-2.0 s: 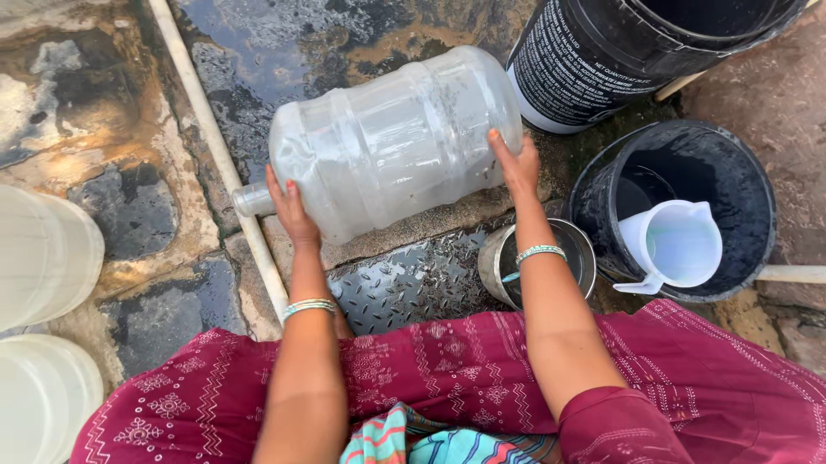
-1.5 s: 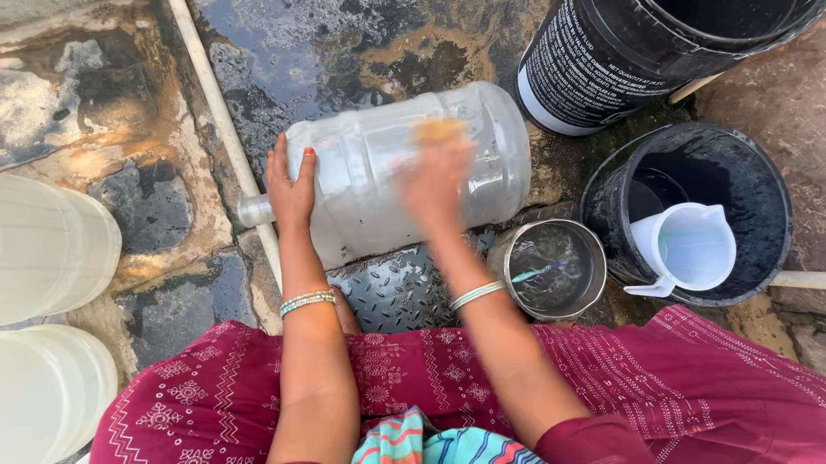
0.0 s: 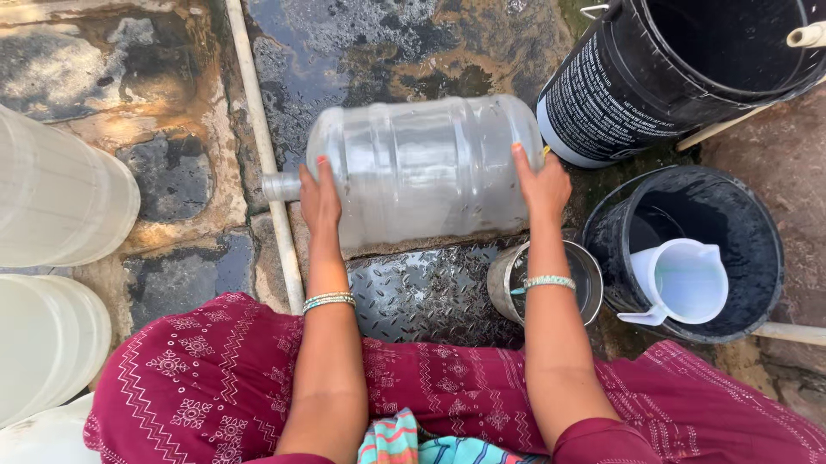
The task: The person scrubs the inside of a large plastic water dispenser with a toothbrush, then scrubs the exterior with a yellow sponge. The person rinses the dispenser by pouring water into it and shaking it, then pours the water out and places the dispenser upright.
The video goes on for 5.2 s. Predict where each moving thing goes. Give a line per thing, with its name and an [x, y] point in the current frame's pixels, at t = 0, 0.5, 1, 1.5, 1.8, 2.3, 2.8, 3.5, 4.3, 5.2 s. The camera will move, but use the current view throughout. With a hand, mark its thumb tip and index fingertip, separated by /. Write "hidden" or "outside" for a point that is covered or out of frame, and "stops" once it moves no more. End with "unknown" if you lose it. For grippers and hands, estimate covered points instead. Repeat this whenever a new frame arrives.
large clear plastic water jug: [418, 173] [430, 166] [439, 158] [428, 155] [427, 172] [431, 172] [429, 174] [428, 162] [420, 154] [425, 171]
small yellow sponge: [546, 151] [358, 138] [402, 159] [391, 160] [384, 161] [372, 162] [372, 193] [557, 160] [552, 144] [532, 134]
left hand: [326, 163]/[300, 166] [336, 144]/[312, 142] [340, 136]/[317, 130] [291, 179]/[307, 157] [320, 145]/[300, 144] [334, 141]/[310, 139] [340, 135]/[314, 134] [349, 156]/[312, 146] [331, 152]/[303, 153] [346, 135]/[328, 120]
right hand: [516, 150]/[543, 156] [350, 180]/[365, 139] [373, 204]/[393, 160] [527, 167]/[541, 160] [527, 142]/[548, 150] [365, 194]/[378, 153] [361, 239]/[372, 203] [522, 156]/[541, 167] [505, 142]/[544, 145] [509, 154]/[533, 128]

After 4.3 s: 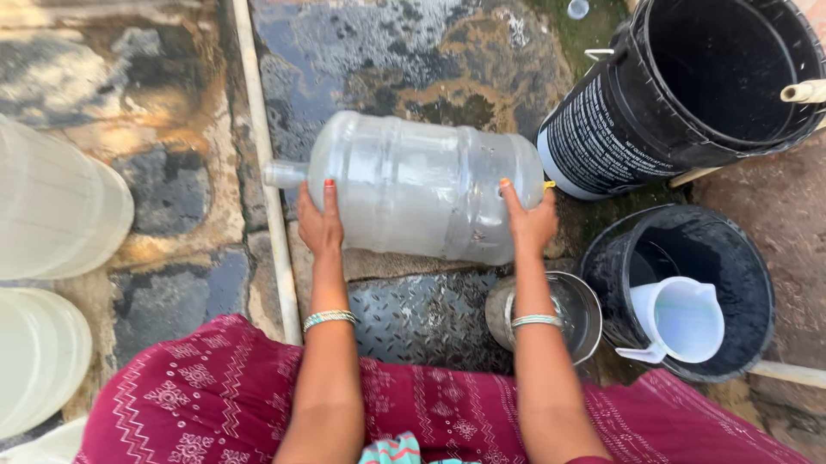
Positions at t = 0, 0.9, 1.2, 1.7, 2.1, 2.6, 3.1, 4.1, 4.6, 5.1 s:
large clear plastic water jug: [419, 188] [423, 205] [432, 205] [421, 195] [423, 207] [433, 206] [682, 116] [805, 70] [541, 185] [652, 151]
small yellow sponge: [549, 186] [530, 176] [366, 230] [518, 245] [441, 290] stops
left hand: [331, 182]/[302, 179] [346, 165]/[330, 149] [350, 161]/[333, 147] [338, 144]/[321, 138] [295, 165]/[282, 173] [268, 181]/[264, 181] [212, 95]/[231, 72] outside [270, 85]/[281, 93] [187, 33]/[229, 36]
right hand: [504, 183]/[541, 187] [507, 194]/[532, 170] [362, 275]/[365, 236] [479, 254]/[525, 247] [519, 209]/[522, 218] [523, 166]/[541, 178] unknown

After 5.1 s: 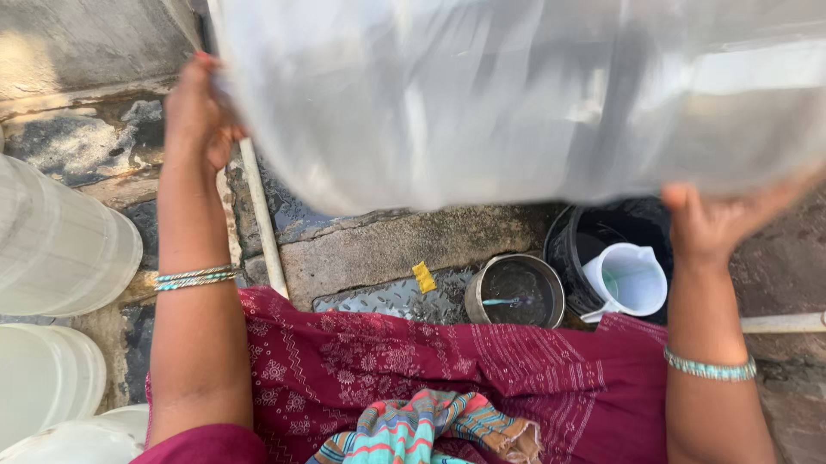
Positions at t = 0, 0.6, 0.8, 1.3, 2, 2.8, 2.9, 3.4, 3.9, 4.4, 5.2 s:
large clear plastic water jug: [523, 84] [526, 66] [480, 90] [449, 167] [488, 118] [526, 105] [515, 95] [520, 63] [503, 77] [523, 57] [457, 122]
left hand: [196, 57]/[225, 62] [176, 26]/[198, 19] [113, 15]/outside [261, 83]/[275, 116] [256, 72]/[277, 99] [203, 60]/[228, 59] [232, 70]/[251, 81] [205, 37]/[207, 25] [220, 57]/[257, 85] [142, 27]/[172, 28] [226, 52]/[243, 96]
right hand: [671, 156]/[703, 115] [693, 139]/[764, 91] [671, 169]/[750, 119] [581, 165]/[585, 180] [636, 161]/[649, 144] [665, 195]/[740, 139] [661, 176]/[728, 120] [697, 136]/[766, 90] [643, 156]/[699, 119] [681, 160]/[745, 117] [603, 145]/[610, 154]

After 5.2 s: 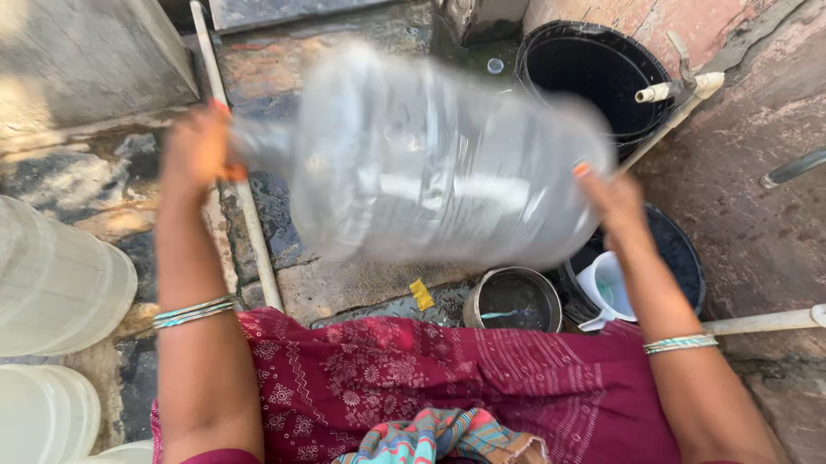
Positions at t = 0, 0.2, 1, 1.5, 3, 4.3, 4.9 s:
large clear plastic water jug: [441, 161] [467, 101] [358, 203] [353, 224] [373, 215] [456, 114] [409, 170]
left hand: [215, 105]/[231, 145] [87, 81]/[132, 72] [218, 83]/[207, 77] [380, 147]/[368, 115] [214, 165]/[212, 153] [264, 117]/[210, 30] [299, 114]/[235, 116]
right hand: [581, 177]/[590, 184] [639, 191]/[682, 145] [485, 242]/[478, 249] [507, 206]/[506, 204] [333, 130]/[377, 90] [676, 180]/[647, 160] [590, 198]/[582, 203]

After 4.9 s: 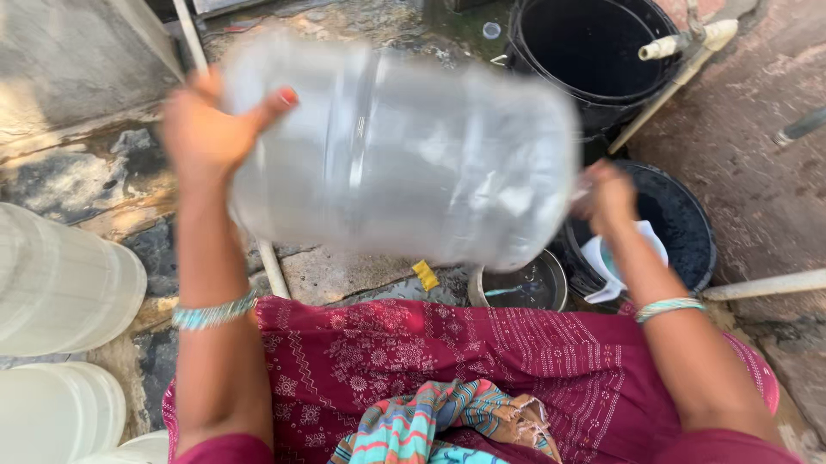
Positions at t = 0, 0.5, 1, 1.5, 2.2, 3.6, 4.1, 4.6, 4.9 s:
large clear plastic water jug: [407, 152] [425, 121] [402, 111] [404, 173] [446, 116] [423, 68] [417, 209] [421, 96] [412, 195]
left hand: [288, 104]/[227, 111] [298, 205]/[218, 123] [190, 112]/[133, 74] [319, 156]/[256, 73] [283, 137]/[184, 59] [216, 128]/[144, 55] [322, 158]/[275, 166] [227, 158]/[145, 80] [310, 156]/[268, 165]
right hand: [597, 167]/[589, 173] [618, 164]/[591, 163] [654, 150]/[631, 131] [580, 185]/[562, 191] [681, 167]/[664, 167] [738, 108]/[704, 101] [592, 182]/[577, 199] [711, 105]/[682, 109] [602, 176]/[581, 203]

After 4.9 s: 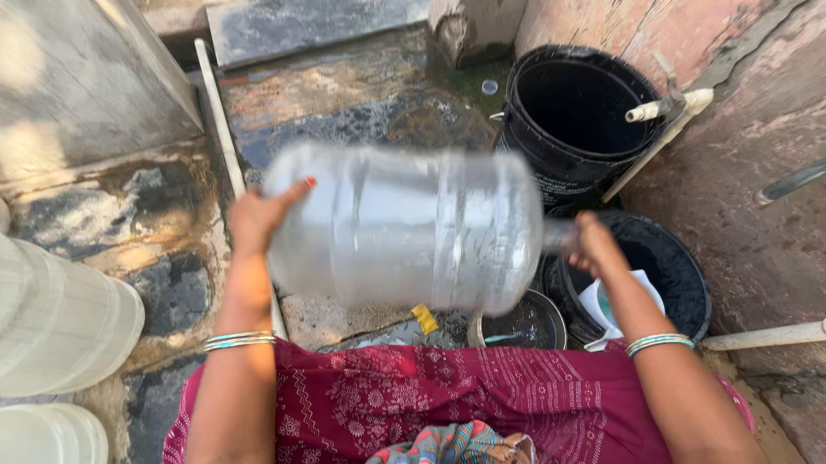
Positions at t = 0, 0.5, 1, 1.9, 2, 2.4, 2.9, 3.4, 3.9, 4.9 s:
large clear plastic water jug: [407, 228] [408, 154] [402, 221] [407, 153] [413, 101] [412, 165] [434, 129] [421, 248] [426, 147] [415, 149]
left hand: [310, 188]/[269, 196] [239, 218]/[176, 149] [303, 180]/[264, 194] [278, 148]/[249, 138] [244, 163]/[197, 109] [290, 175]/[252, 154] [238, 207]/[137, 109] [327, 200]/[289, 210] [254, 231]/[140, 140] [293, 176]/[259, 143]
right hand: [587, 213]/[568, 239] [684, 182]/[661, 182] [581, 202]/[563, 223] [635, 156]/[613, 170] [698, 143]/[666, 146] [630, 170]/[614, 184] [715, 146]/[680, 153] [592, 208]/[585, 243] [715, 154]/[680, 162] [649, 169]/[623, 189]

